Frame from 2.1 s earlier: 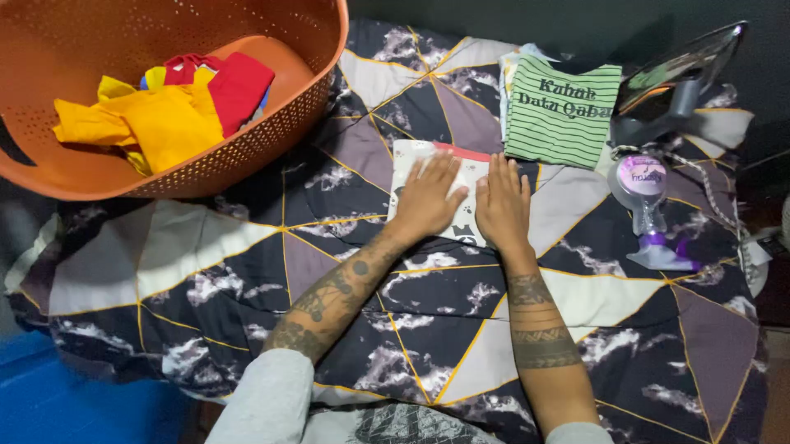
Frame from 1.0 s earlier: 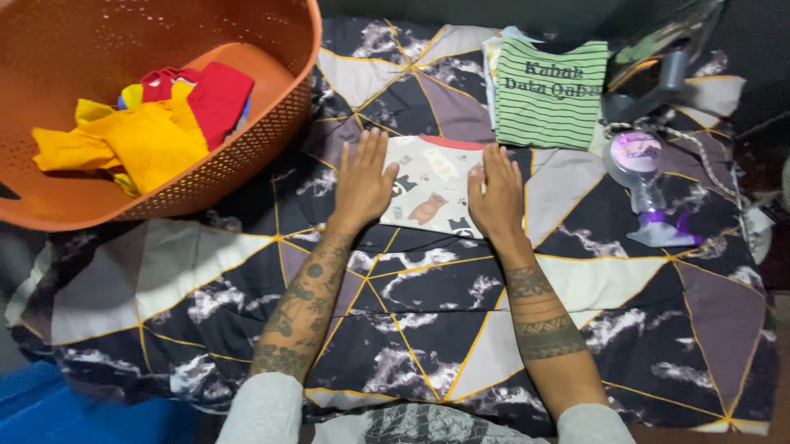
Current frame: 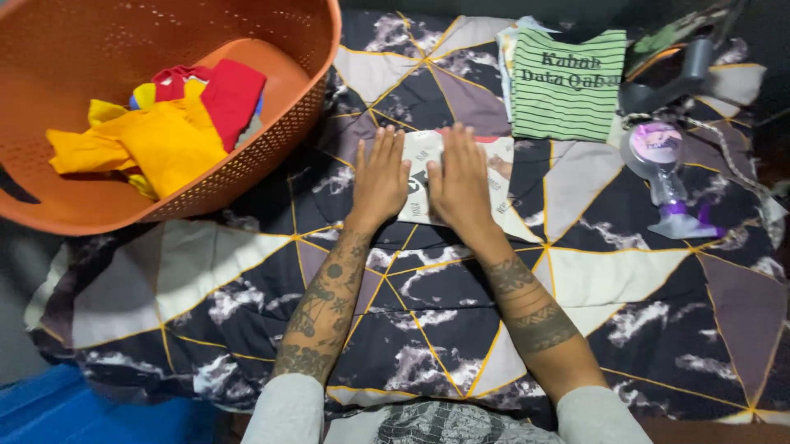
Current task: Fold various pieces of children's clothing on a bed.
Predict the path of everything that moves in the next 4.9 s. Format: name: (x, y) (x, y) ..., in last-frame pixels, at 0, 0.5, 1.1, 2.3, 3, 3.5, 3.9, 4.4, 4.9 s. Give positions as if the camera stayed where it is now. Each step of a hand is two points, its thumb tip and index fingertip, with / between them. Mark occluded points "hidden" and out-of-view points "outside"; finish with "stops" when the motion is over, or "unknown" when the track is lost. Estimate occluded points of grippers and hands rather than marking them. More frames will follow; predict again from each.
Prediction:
left hand: (408, 162)/(398, 132) (407, 163)/(399, 132) (455, 176)/(446, 140) (410, 162)/(397, 131) (412, 164)/(402, 133) (408, 164)/(398, 133) (459, 158)/(457, 126) (427, 158)/(415, 124) (460, 174)/(454, 135)
right hand: (431, 166)/(448, 131) (483, 165)/(495, 135) (485, 167)/(497, 138) (457, 166)/(468, 137) (489, 166)/(509, 138) (466, 168)/(479, 138) (494, 167)/(504, 140) (493, 169)/(501, 141) (499, 169)/(509, 142)

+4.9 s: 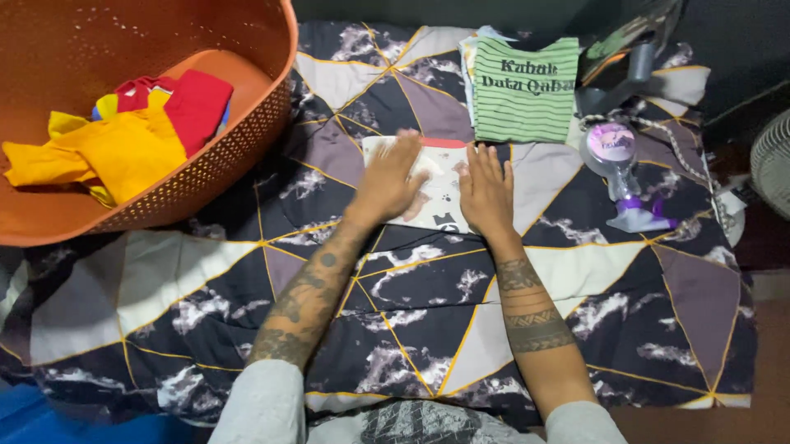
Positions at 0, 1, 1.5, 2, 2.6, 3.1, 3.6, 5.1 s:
left hand: (426, 177)/(419, 139) (385, 172)/(375, 140) (379, 175)/(368, 144) (433, 172)/(423, 135) (333, 233)/(364, 183) (438, 187)/(436, 155) (381, 171)/(372, 140) (378, 170)/(373, 139)
right hand: (463, 170)/(472, 144) (470, 174)/(480, 149) (393, 179)/(396, 147) (459, 171)/(471, 145) (453, 175)/(464, 147) (457, 173)/(468, 145) (410, 166)/(421, 135) (442, 161)/(451, 138)

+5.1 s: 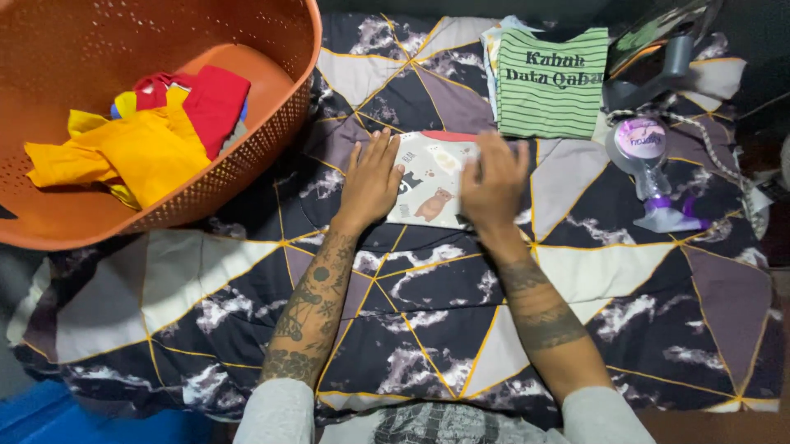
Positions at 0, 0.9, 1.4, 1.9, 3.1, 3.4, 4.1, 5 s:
white bear-print shirt with pink collar: (441, 180) (441, 180) (441, 180) (441, 180) (441, 180) (441, 180) (455, 185) (556, 83)
left hand: (400, 167)/(395, 134) (402, 172)/(391, 138) (403, 176)/(393, 139) (405, 177)/(396, 139) (419, 175)/(418, 140) (419, 177)/(416, 143) (424, 164)/(411, 148) (514, 84)/(475, 48)
right hand: (466, 159)/(477, 136) (414, 175)/(427, 141) (470, 169)/(474, 147) (450, 171)/(465, 139) (436, 173)/(446, 141) (473, 170)/(508, 151) (498, 178)/(521, 156) (588, 99)/(600, 69)

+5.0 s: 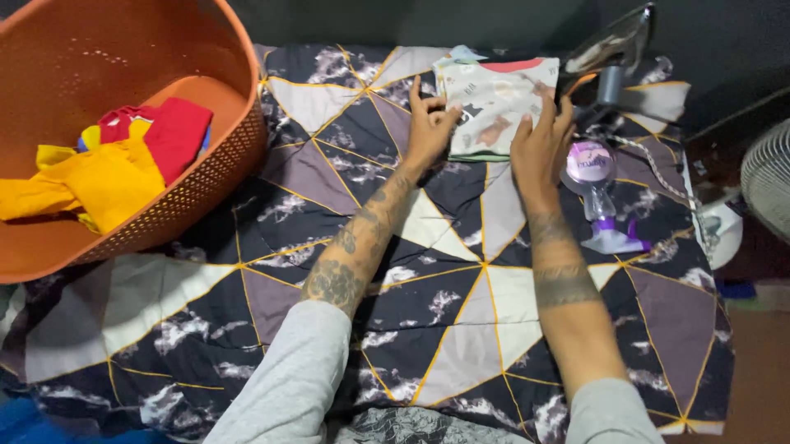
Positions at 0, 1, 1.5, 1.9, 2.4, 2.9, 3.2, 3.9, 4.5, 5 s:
white bear-print shirt with pink collar: (499, 107) (477, 120) stops
red Winnie the Pooh shirt: (170, 133) (170, 133) (170, 133) (170, 129) (172, 156) (165, 174) (252, 139) (384, 212) (401, 203) (386, 225)
orange perforated laundry basket: (126, 136) (126, 136) (122, 175) (157, 179) (37, 170) stops
left hand: (457, 110)/(419, 77) (222, 229)/(215, 209) (130, 279)/(144, 275) (180, 157)/(153, 155) (174, 172)/(162, 166) (151, 210)/(95, 181) (214, 204)/(199, 181) (387, 219)/(380, 176) (357, 214)/(359, 201) (322, 222)/(326, 206)
right hand: (526, 122)/(533, 94) (331, 199)/(325, 189) (210, 201)/(224, 197) (235, 214)/(243, 199) (204, 172)/(167, 116) (204, 166)/(181, 139) (280, 145)/(291, 125) (400, 224)/(396, 201) (440, 189)/(435, 182) (417, 228)/(413, 213)

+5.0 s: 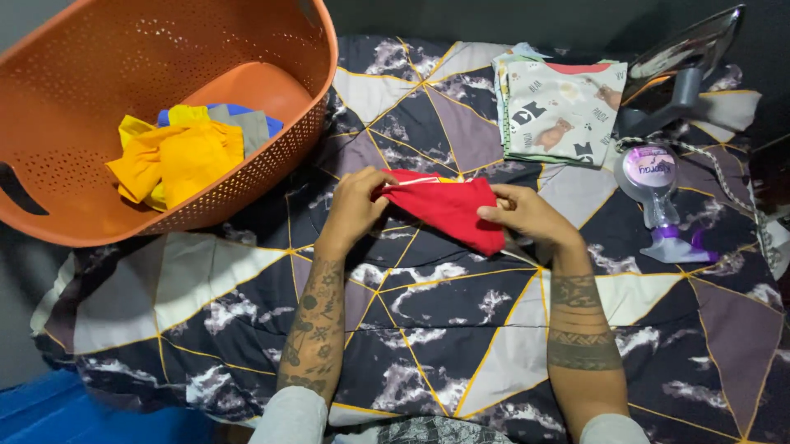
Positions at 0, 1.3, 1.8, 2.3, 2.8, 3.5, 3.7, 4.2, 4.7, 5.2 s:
red Winnie the Pooh shirt: (447, 208) (479, 204) (475, 172) (480, 153) (458, 216) (452, 214) (453, 211) (456, 218) stops
left hand: (388, 200)/(393, 184) (420, 264)/(422, 228) (364, 131)/(388, 116) (373, 195)/(397, 180) (415, 187)/(416, 176) (391, 164)/(383, 145) (394, 164)/(386, 147) (370, 167)/(380, 154) (391, 173)/(402, 156) (400, 175)/(391, 154)
right hand: (481, 213)/(473, 198) (536, 170)/(522, 164) (579, 115)/(573, 109) (593, 190)/(589, 180) (513, 181)/(510, 173) (509, 162)/(519, 137) (510, 147)/(525, 120) (530, 162)/(527, 149) (521, 159)/(518, 148) (513, 174)/(524, 155)

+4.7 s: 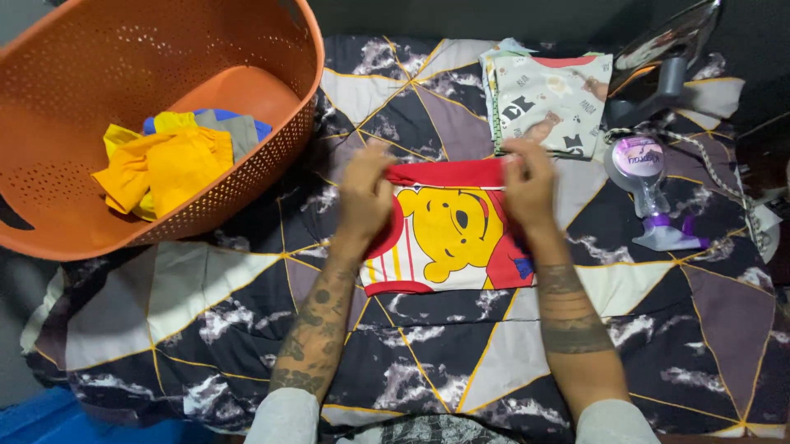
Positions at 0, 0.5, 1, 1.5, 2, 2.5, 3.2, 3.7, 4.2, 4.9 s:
left hand: (381, 178)/(391, 160) (390, 178)/(380, 158) (373, 177)/(366, 164) (404, 170)/(388, 143) (428, 204)/(401, 155) (381, 287)/(385, 255) (405, 233)/(403, 211) (425, 198)/(414, 161) (402, 190)/(384, 155) (399, 190)/(380, 157)
right hand: (511, 158)/(507, 147) (504, 173)/(513, 154) (513, 164)/(530, 153) (486, 164)/(494, 146) (503, 183)/(526, 152) (509, 278)/(503, 251) (487, 219)/(486, 202) (487, 190)/(502, 157) (436, 180)/(449, 147) (472, 186)/(505, 155)

